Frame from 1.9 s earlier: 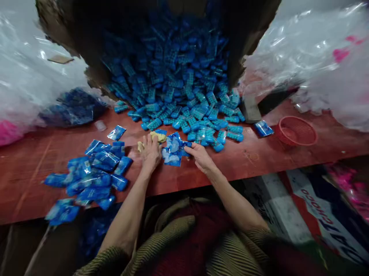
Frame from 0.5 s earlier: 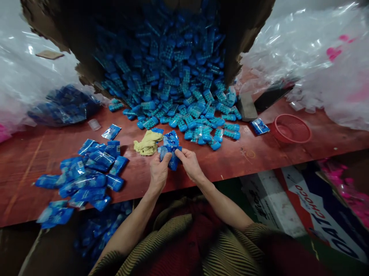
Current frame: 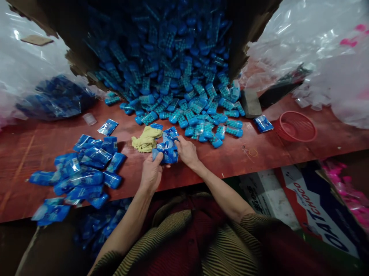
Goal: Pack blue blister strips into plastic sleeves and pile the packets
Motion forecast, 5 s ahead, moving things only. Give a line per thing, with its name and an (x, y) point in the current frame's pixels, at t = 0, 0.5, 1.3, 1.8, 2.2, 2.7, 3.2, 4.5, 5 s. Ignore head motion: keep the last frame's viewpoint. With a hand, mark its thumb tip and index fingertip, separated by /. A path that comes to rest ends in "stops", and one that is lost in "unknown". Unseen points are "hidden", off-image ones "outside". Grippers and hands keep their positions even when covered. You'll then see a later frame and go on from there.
blue plastic sleeve: (165, 156) (166, 150) (175, 147) (186, 144) (177, 149) (174, 148) (176, 152) (177, 154) (173, 155)
left hand: (166, 152)/(164, 152) (166, 146)/(164, 148) (171, 143)/(172, 141) (162, 141)/(153, 131) (178, 146)/(174, 147) (176, 142)/(172, 146) (175, 147)/(172, 152) (177, 154)/(175, 158) (169, 151)/(171, 160)
right hand: (176, 141)/(174, 140) (176, 146)/(176, 138) (180, 141)/(180, 145) (187, 141)/(187, 144) (179, 145)/(179, 149) (179, 144)/(179, 151) (189, 141)/(187, 144) (181, 154)/(176, 144) (198, 130)/(204, 122)

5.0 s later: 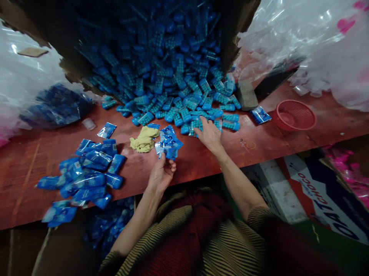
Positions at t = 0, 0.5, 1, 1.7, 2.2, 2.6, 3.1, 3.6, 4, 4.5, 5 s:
blue blister strip: (198, 125) (193, 152) (201, 146) (198, 146) (194, 147) (188, 156) (187, 156) (185, 157) (185, 157) stops
right hand: (193, 127)/(199, 118) (188, 154)/(182, 147) (175, 157)/(171, 157) (198, 150)/(195, 146) (192, 151)/(189, 145) (187, 159)/(183, 154) (186, 160)/(182, 154) (185, 161)/(181, 154) (186, 160)/(181, 154) (186, 157)/(184, 150) (187, 158)/(188, 153)

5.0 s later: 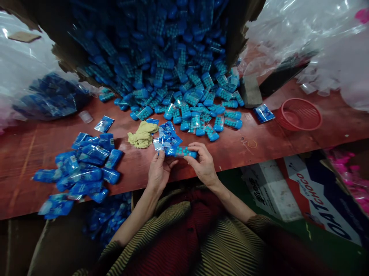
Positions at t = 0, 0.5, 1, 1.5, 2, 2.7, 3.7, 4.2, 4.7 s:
blue blister strip: (186, 153) (184, 153) (176, 155) (177, 155) (176, 154) hidden hidden hidden hidden
left hand: (166, 149)/(167, 149) (167, 149)/(168, 149) (173, 151)/(173, 151) (178, 154)/(179, 153) (178, 154)/(180, 154) (101, 156)/(118, 150) (135, 150)/(121, 141) (152, 135)/(146, 126) (167, 143)/(165, 145)
right hand: (186, 156)/(187, 150) (184, 157)/(185, 152) (183, 159)/(178, 152) (183, 166)/(175, 149) (181, 161)/(175, 148) (177, 147)/(173, 139) (173, 141)/(172, 135) (173, 140)/(175, 140) (169, 148)/(169, 150)

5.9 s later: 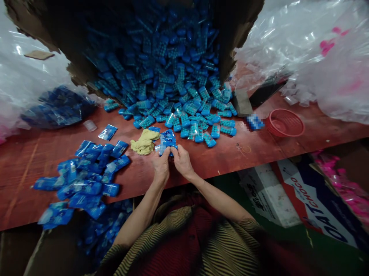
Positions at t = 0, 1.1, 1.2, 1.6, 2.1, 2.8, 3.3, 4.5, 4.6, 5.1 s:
blue plastic sleeve: (168, 151) (171, 157) (171, 157) (172, 156) (172, 155) (176, 156) (175, 156) (175, 159) (175, 159) (172, 159)
blue blister strip: hidden (199, 139) (199, 139) (189, 155) (188, 158) (183, 157) (177, 158) (177, 159) (177, 159) (173, 160)
left hand: (171, 147)/(169, 150) (168, 153)/(170, 159) (168, 153)/(170, 159) (168, 151)/(170, 157) (168, 151)/(170, 157) (175, 152)/(173, 152) (176, 155)/(178, 153) (186, 161)/(186, 155) (186, 161)/(186, 155) (179, 161)/(180, 157)
right hand: (172, 147)/(175, 154) (199, 142)/(198, 134) (200, 141)/(198, 135) (189, 155)/(185, 149) (189, 157)/(183, 150) (182, 158)/(183, 155) (182, 166)/(177, 145) (186, 159)/(179, 147) (187, 158)/(180, 148) (181, 162)/(175, 154)

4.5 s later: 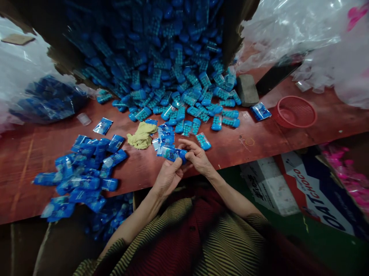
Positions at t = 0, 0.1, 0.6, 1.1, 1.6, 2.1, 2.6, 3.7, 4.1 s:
blue plastic sleeve: hidden hidden hidden (165, 150) (166, 150) (162, 142) (164, 147) (169, 148) (172, 151)
left hand: (183, 157)/(184, 150) (184, 157)/(184, 150) (176, 157)/(178, 152) (88, 166)/(111, 149) (157, 146)/(157, 146) (164, 145)/(160, 145) (162, 146)/(158, 148) (170, 144)/(168, 145) (168, 148)/(166, 151)
right hand: (184, 155)/(177, 142) (185, 154)/(177, 142) (179, 158)/(172, 149) (173, 150)/(170, 143) (167, 144)/(168, 138) (166, 144)/(167, 145) (169, 146)/(167, 140) (168, 145)/(172, 151) (174, 144)/(178, 153)

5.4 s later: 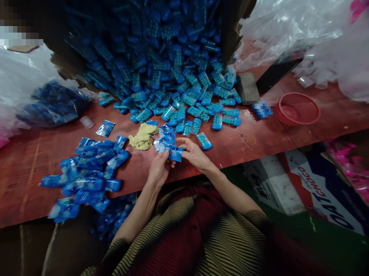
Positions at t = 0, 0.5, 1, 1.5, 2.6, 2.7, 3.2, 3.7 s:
blue blister strip: (204, 141) (202, 140) (191, 154) (190, 154) (188, 153) (188, 152) (191, 154) (187, 156)
right hand: (178, 154)/(175, 141) (196, 143)/(199, 134) (192, 158)/(184, 150) (190, 159)/(182, 151) (187, 158)/(180, 149) (187, 157)/(181, 149) (190, 158)/(184, 150) (186, 161)/(180, 152)

